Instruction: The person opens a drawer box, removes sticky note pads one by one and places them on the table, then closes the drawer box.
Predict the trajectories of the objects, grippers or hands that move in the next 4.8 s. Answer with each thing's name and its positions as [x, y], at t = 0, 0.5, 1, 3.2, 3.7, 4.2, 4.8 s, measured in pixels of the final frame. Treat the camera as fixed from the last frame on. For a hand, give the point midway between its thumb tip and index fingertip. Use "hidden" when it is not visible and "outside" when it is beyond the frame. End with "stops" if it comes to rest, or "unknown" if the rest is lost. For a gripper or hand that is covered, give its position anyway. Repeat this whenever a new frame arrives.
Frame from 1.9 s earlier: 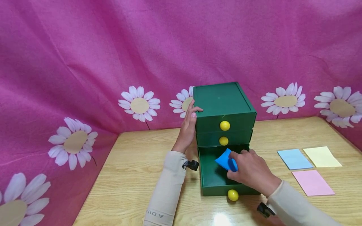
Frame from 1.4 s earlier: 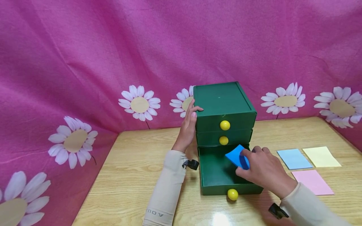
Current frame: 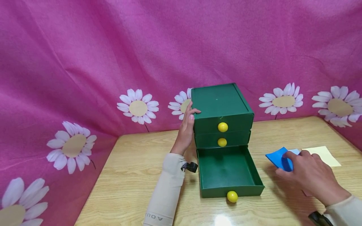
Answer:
dark blue sticky note pad: [281, 160] [297, 162] [312, 165] hidden hidden [340, 179] [340, 179]
right hand: [280, 161] [295, 163] [309, 168] unknown

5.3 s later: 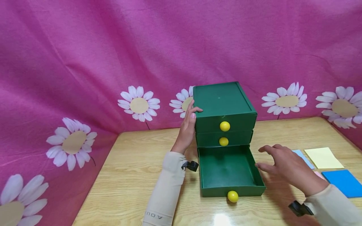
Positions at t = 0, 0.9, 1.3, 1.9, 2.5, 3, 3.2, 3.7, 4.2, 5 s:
right hand: [256, 158] [237, 167] [234, 177] [230, 199] [231, 198] [230, 194] [230, 193] [229, 190] [229, 188] [228, 183]

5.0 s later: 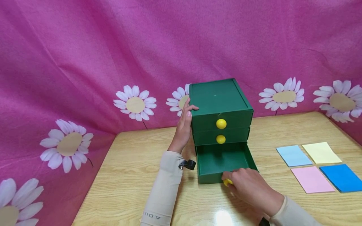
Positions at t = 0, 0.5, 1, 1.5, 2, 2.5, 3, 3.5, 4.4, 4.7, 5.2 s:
green drawer with yellow knob: [226, 166] [225, 165] [225, 164] [225, 164] [225, 163] [224, 161] [224, 160] [224, 159] stops
right hand: [226, 181] [225, 180] [225, 179] [225, 178] [224, 176] [224, 173] [223, 172] [223, 171] [223, 170] [223, 169] [222, 166]

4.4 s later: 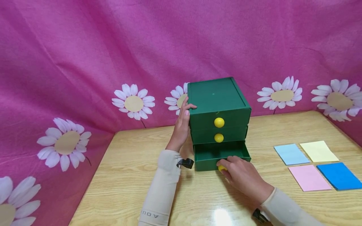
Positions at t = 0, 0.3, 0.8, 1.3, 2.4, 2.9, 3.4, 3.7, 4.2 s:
green drawer with yellow knob: [221, 156] [221, 156] [221, 155] [221, 155] [220, 153] [219, 152] stops
right hand: [221, 168] [221, 168] [220, 165] [219, 162] [218, 158] [218, 157] [217, 155] stops

